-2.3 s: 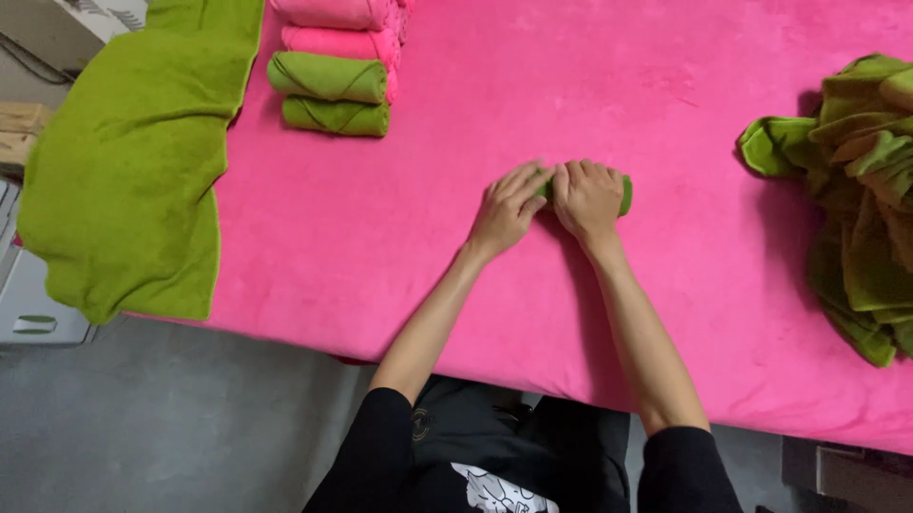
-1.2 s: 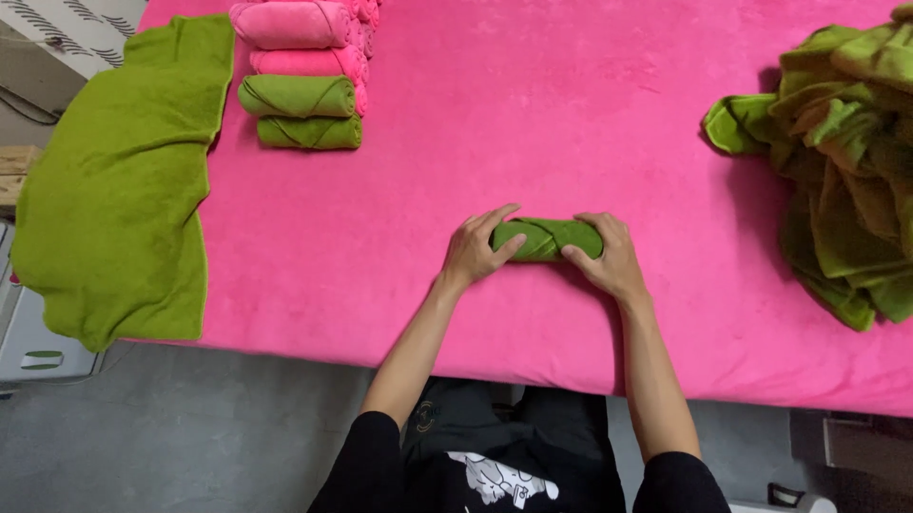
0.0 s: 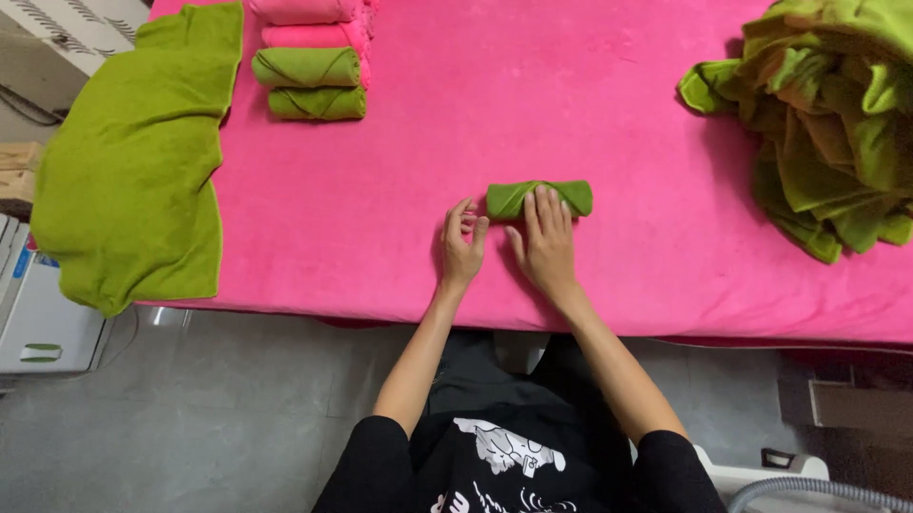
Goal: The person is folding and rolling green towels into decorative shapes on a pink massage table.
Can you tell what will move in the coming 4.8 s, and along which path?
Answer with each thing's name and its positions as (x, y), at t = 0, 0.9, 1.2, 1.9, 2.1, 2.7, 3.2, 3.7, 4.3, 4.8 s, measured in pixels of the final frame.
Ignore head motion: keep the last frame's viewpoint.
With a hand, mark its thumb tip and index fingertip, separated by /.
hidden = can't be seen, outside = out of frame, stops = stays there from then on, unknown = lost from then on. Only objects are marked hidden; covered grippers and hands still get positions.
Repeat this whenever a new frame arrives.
rolled green towel: (539, 200) (536, 141) (535, 139) (529, 159) (529, 183) (538, 175) (536, 175) (534, 178) (537, 188) (537, 180)
left hand: (486, 218)/(471, 199) (483, 209)/(480, 198) (491, 209)/(483, 196) (518, 171)/(515, 140) (516, 194)/(513, 163) (546, 205)/(556, 150) (539, 187)/(550, 156) (534, 178)/(553, 160) (547, 183)/(556, 170) (537, 194)/(558, 159)
right hand: (506, 225)/(525, 193) (511, 109)/(528, 126) (516, 109)/(528, 124) (546, 174)/(546, 136) (540, 200)/(547, 161) (588, 170)/(599, 150) (627, 168)/(628, 150) (579, 190)/(594, 169) (583, 182)/(598, 167) (605, 191)/(614, 174)

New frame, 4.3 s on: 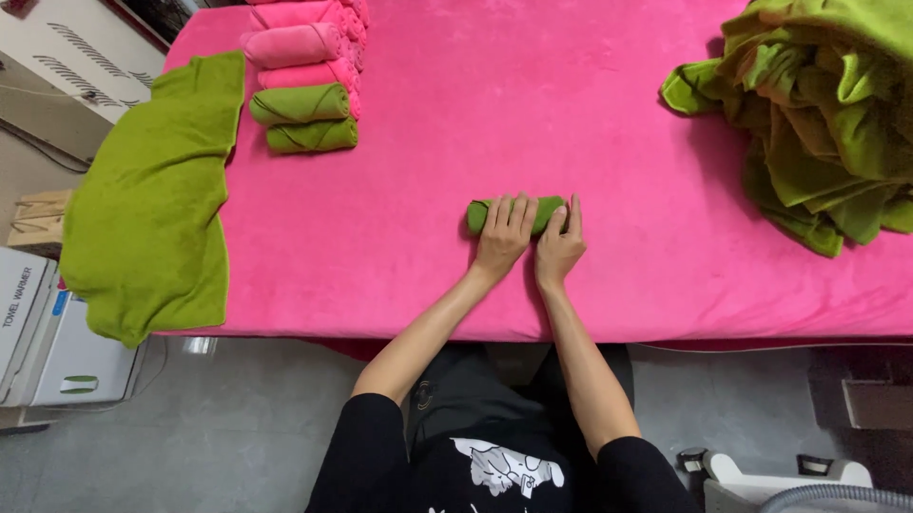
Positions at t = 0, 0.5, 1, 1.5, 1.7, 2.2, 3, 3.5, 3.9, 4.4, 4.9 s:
rolled green towel: (516, 217) (519, 206) (518, 205) (521, 202) (520, 204) (494, 188) (286, 57) (295, 59) stops
left hand: (525, 212)/(534, 198) (522, 220)/(538, 185) (518, 221)/(536, 183) (520, 220)/(535, 182) (518, 222)/(534, 186) (506, 214)/(514, 171) (295, 79)/(298, 31) (304, 83)/(302, 34) (301, 83)/(311, 37) (307, 83)/(315, 39) (344, 84)/(360, 49)
right hand: (563, 208)/(578, 191) (586, 217)/(594, 198) (578, 214)/(584, 196) (576, 210)/(580, 195) (575, 211)/(579, 196) (571, 213)/(581, 199) (570, 208)/(587, 196) stops

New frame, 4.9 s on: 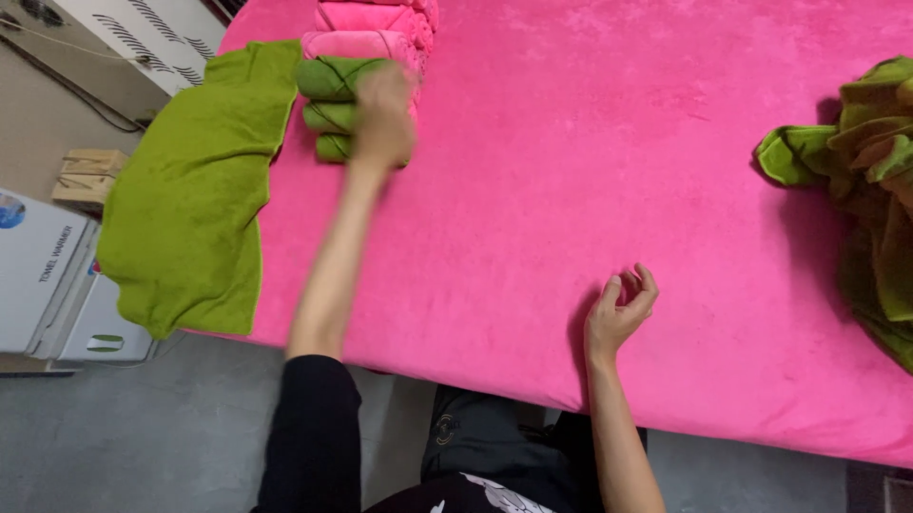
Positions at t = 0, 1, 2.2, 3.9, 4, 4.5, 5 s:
loose green towel: hidden hidden hidden outside outside (667, 215) (658, 143)
left hand: (396, 110)/(418, 76) (563, 259)/(574, 263) (571, 254)/(582, 258) (568, 253)/(575, 255) (569, 252)/(575, 254) (567, 256)/(569, 255) (558, 168)/(556, 166)
right hand: (621, 279)/(638, 264) (678, 274)/(705, 260) (695, 282)/(714, 269) outside outside (776, 110)/(758, 88) (812, 59)/(803, 30)

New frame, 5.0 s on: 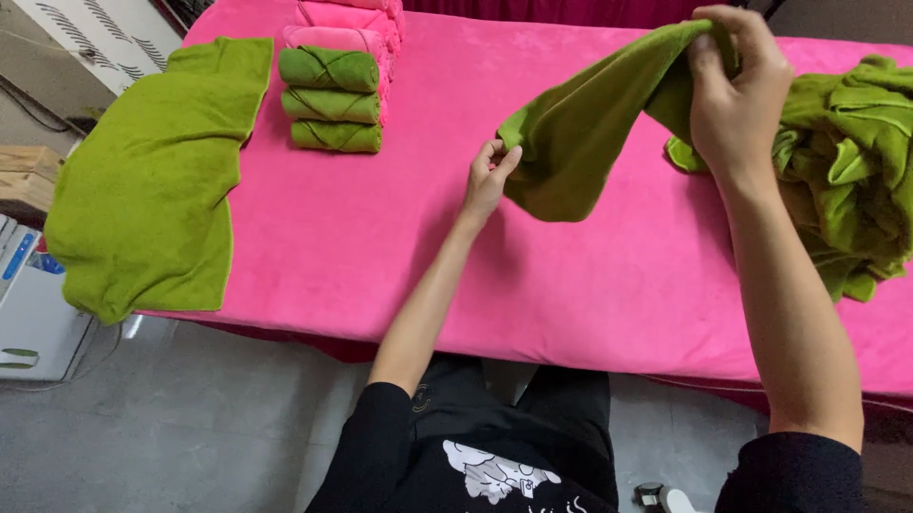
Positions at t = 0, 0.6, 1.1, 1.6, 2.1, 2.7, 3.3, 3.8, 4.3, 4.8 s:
loose green towel: (599, 117) (542, 234) (522, 220) (519, 251) (515, 255) (579, 120) (518, 237) (559, 13) (587, 108) (532, 168)
left hand: (518, 150)/(515, 150) (561, 178)/(560, 181) (519, 159)/(522, 142) (484, 258)/(483, 240) (469, 248)/(470, 240) (437, 16)/(442, 27) (444, 189)/(445, 179) (403, 22)/(421, 17) (418, 47)/(430, 53) (424, 26)/(415, 8)
right hand: (702, 37)/(694, 16) (550, 194)/(548, 162) (546, 170)/(547, 184) (535, 257)/(543, 252) (535, 251)/(553, 259) (705, 51)/(704, 31) (617, 194)/(620, 199) unknown

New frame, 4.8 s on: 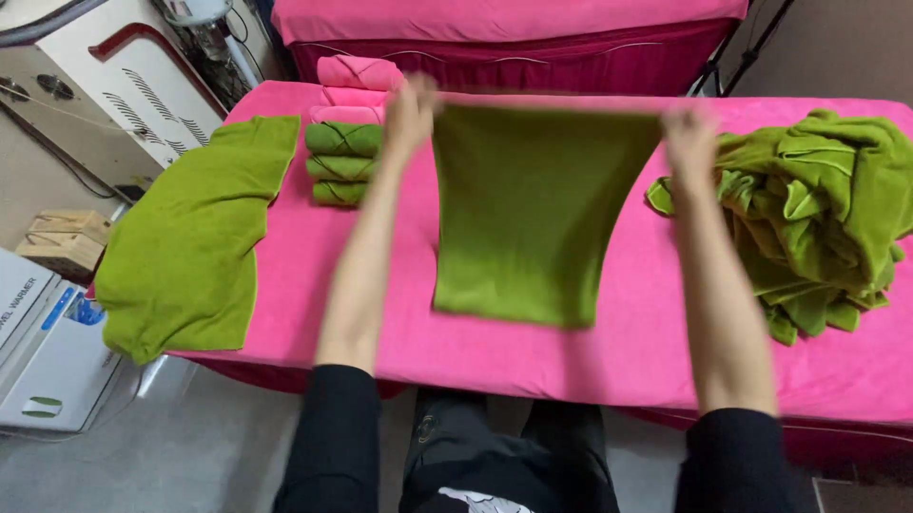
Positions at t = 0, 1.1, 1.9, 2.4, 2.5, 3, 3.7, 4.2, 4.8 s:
loose green towel: (531, 211) (527, 233) (523, 291) (522, 286) (520, 280) (523, 271) (523, 261) (529, 210) (548, 151)
left hand: (434, 101)/(427, 87) (418, 348)/(424, 348) (404, 419)/(403, 419) (413, 353)/(414, 356) (418, 317)/(421, 320) (453, 203)/(451, 203) (478, 195)/(475, 192) (444, 143)/(442, 140) (426, 90)/(423, 82)
right hand: (674, 109)/(670, 113) (625, 364)/(619, 361) (678, 453)/(670, 448) (695, 386)/(692, 380) (680, 348)/(679, 343) (614, 223)/(615, 219) (575, 193)/(578, 189) (628, 141)/(632, 135) (723, 100)/(732, 90)

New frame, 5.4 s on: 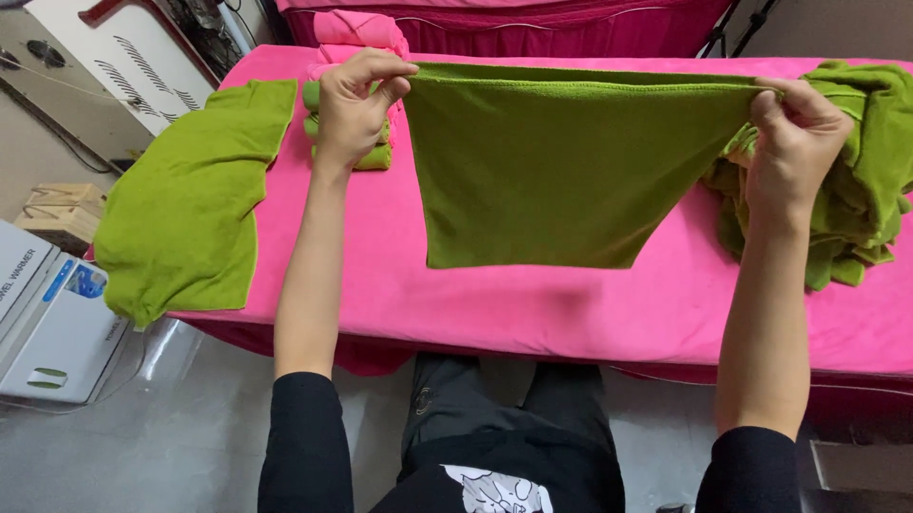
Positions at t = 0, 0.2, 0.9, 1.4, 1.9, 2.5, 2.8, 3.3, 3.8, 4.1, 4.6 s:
loose green towel: (556, 164) (553, 156) (546, 206) (524, 248) (524, 241) stops
left hand: (414, 78)/(414, 69) (410, 85)/(411, 75) (438, 107)/(441, 98) (450, 152)/(453, 148) (495, 185)/(494, 174) (524, 184)/(518, 167) (524, 182)/(519, 163) (523, 180)/(518, 162) (522, 185)/(516, 169) (519, 200)/(513, 183) (516, 226)/(510, 207)
right hand: (756, 88)/(760, 79) (757, 97)/(762, 84) (704, 138)/(708, 132) (611, 164)/(614, 159) (564, 183)/(567, 175) (529, 180)/(535, 166) (528, 175)/(534, 161) (532, 181)/(539, 176) (528, 184)/(538, 170) (525, 199)/(534, 184) (522, 225)/(530, 208)

